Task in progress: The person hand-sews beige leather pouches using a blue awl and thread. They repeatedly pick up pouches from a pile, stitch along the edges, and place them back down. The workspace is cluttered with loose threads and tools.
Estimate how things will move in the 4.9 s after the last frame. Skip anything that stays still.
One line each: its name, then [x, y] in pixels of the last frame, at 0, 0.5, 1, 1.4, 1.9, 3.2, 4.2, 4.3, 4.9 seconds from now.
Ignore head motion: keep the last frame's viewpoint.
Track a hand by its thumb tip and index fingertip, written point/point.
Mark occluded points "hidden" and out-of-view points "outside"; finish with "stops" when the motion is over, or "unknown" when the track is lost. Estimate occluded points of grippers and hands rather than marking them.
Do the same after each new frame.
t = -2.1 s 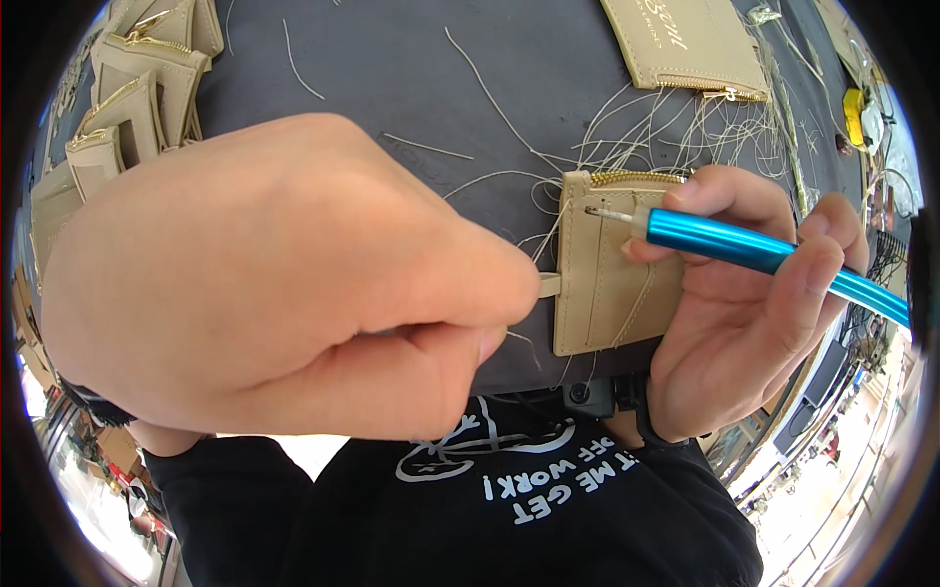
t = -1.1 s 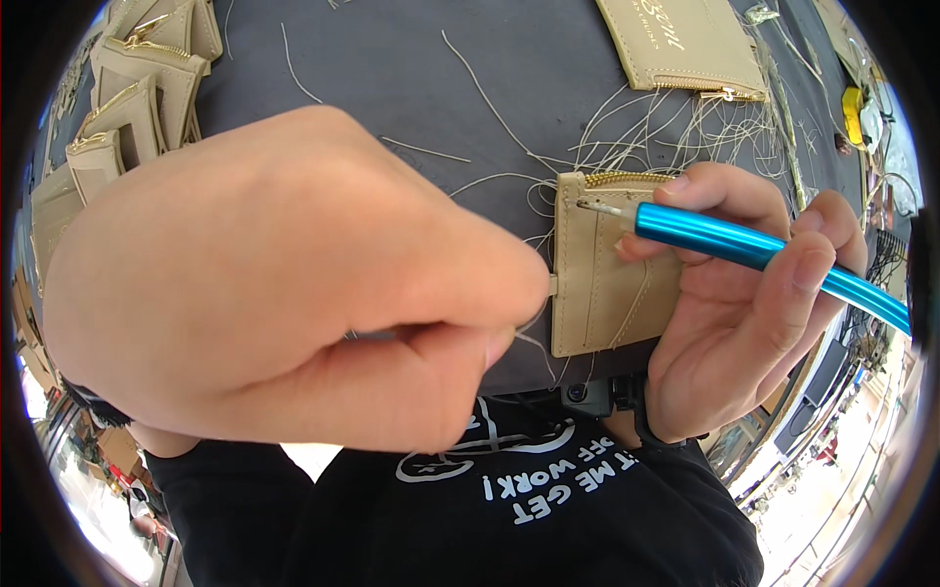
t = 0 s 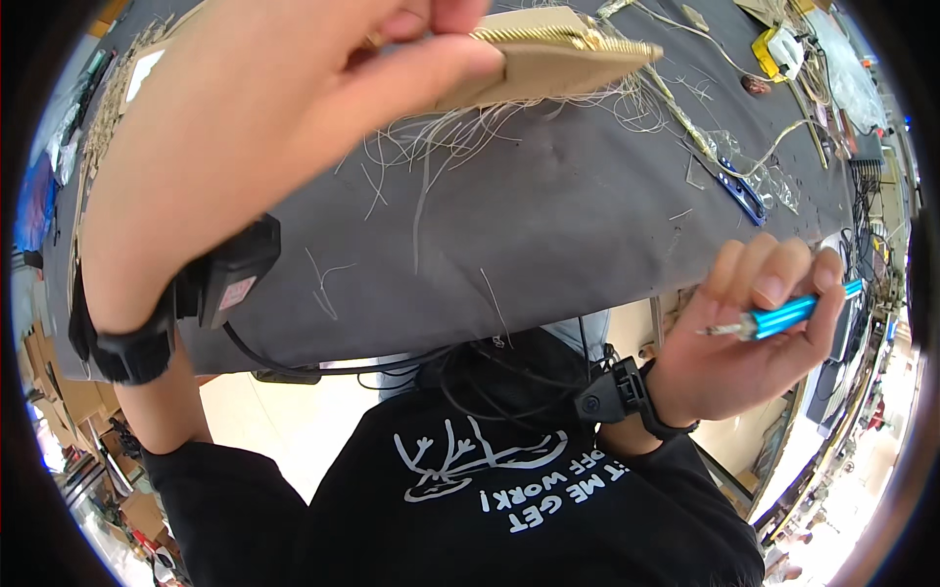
blue pen-shaped awl tool: [786, 316] [778, 346] [648, 230] [607, 196] [573, 198] [599, 211] [795, 301] [790, 292] [763, 246]
beige leather zip pouch: [536, 66] [561, 228] [529, 202] [489, 181] [467, 178] [478, 177] [519, 41] [279, 37] [173, 185]
left hand: [460, 76]/[423, 58] [475, 311]/[481, 239] [420, 270]/[406, 248] [394, 256]/[389, 241] [359, 253]/[354, 235] [355, 277]/[346, 257] [441, 123]/[402, 111] [262, 126]/[228, 175] [187, 116]/[164, 218]
right hand: [844, 302]/[831, 269] [841, 321]/[821, 301] [709, 195]/[654, 170] [658, 147]/[620, 135] [587, 160]/[605, 146] [632, 146]/[623, 143] [828, 279]/[816, 260] [822, 274]/[809, 254] [799, 222]/[773, 214]

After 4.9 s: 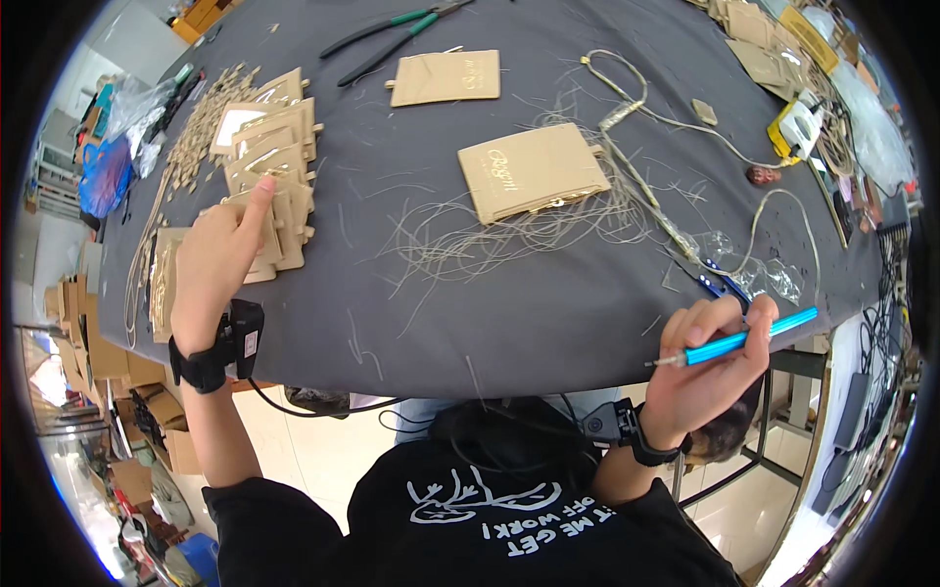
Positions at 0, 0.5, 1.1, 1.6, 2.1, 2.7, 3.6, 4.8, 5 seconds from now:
blue pen-shaped awl tool: [734, 342] [723, 345] [722, 342] [725, 335] [723, 337] [723, 341] [723, 342] [617, 322] [631, 323]
beige leather zip pouch: [257, 235] [271, 262] [271, 262] [271, 262] [271, 262] [271, 262] [271, 262] hidden hidden
beige leather zip pouch: [532, 172] [539, 168] [435, 276] [415, 269] [424, 341] [440, 314] [464, 339] [472, 350] [475, 353]
left hand: [272, 185]/[244, 253] [531, 205]/[473, 134] [435, 284]/[399, 284] [402, 275]/[384, 278] [395, 349]/[357, 333] [382, 342]/[455, 303] [498, 314]/[496, 301] [508, 323]/[488, 292] [512, 322]/[494, 290]
right hand: [775, 316]/[748, 310] [758, 321]/[736, 308] [759, 318]/[737, 308] [761, 310]/[739, 299] [761, 314]/[741, 300] [764, 316]/[741, 302] [768, 319]/[742, 307] [653, 295]/[644, 255] [667, 281]/[650, 259]

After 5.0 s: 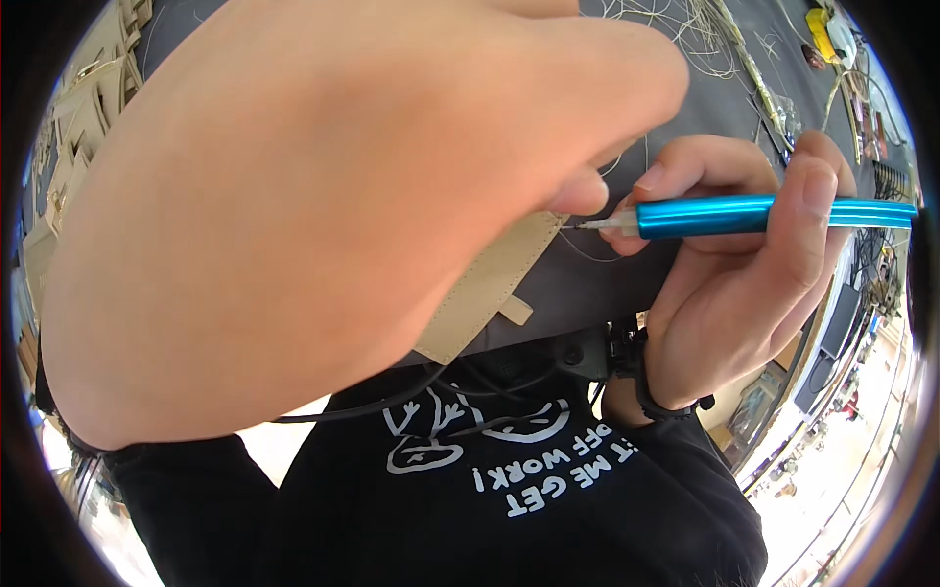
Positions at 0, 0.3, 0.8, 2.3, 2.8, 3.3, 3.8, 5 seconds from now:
blue pen-shaped awl tool: [742, 216] [739, 209] [738, 207] [758, 227] [762, 236] [760, 241] [759, 239] [772, 243]
beige leather zip pouch: [485, 286] [486, 285] [486, 291] [376, 92] [425, 169] [408, 105] [432, 114] [454, 72]
left hand: [569, 211]/[517, 136] [562, 211]/[513, 135] [574, 200]/[513, 133] [286, 140]/outside [318, 241]/[390, 142] [384, 301]/[465, 258] [395, 310]/[441, 203] [457, 239]/[447, 197]

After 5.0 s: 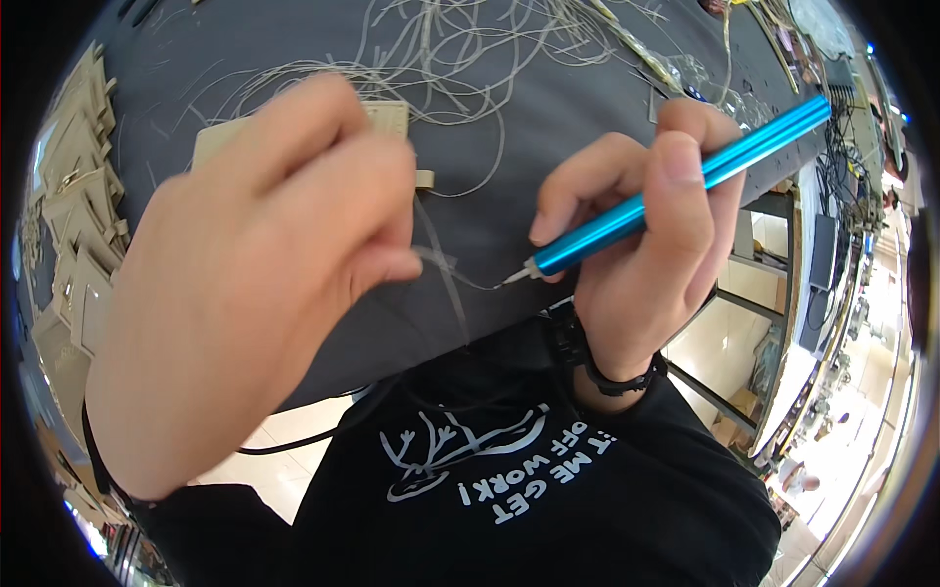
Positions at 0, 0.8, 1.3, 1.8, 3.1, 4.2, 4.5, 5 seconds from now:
blue pen-shaped awl tool: [661, 197] [579, 191] [582, 185] [592, 191] [571, 189] [606, 197] [630, 206] [734, 211]
beige leather zip pouch: [345, 147] [337, 245] [344, 251] [350, 250] [359, 262] [303, 217] [303, 217] [233, 64]
left hand: [380, 271]/[358, 242] [372, 169]/[324, 191] [373, 152]/[320, 176] [379, 216]/[344, 210] [335, 239]/[319, 213] [273, 133]/[270, 104] [241, 170]/[278, 21] [180, 112]/[164, 72]
right hand: [697, 127]/[635, 98] [648, 113]/[589, 71] [625, 96]/[580, 61] [659, 109]/[601, 74] [642, 117]/[578, 67] [700, 119]/[623, 89] [711, 137]/[649, 119] [793, 176]/[743, 154]

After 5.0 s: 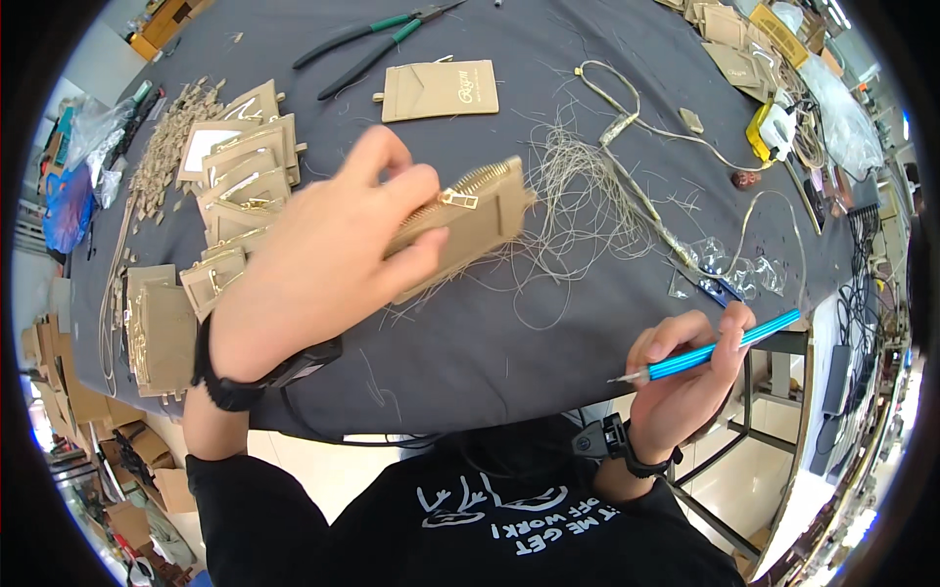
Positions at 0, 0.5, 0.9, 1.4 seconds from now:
blue pen-shaped awl tool: [705, 352] [708, 327] stops
beige leather zip pouch: [452, 227] [240, 358] [234, 283] hidden
left hand: [404, 231]/[394, 196] [216, 370]/[200, 333] [242, 314]/[195, 252] [374, 183]/[388, 89]
right hand: [747, 327]/[719, 315] [741, 297]/[715, 288] [739, 304]/[719, 283] [723, 307]/[707, 299]

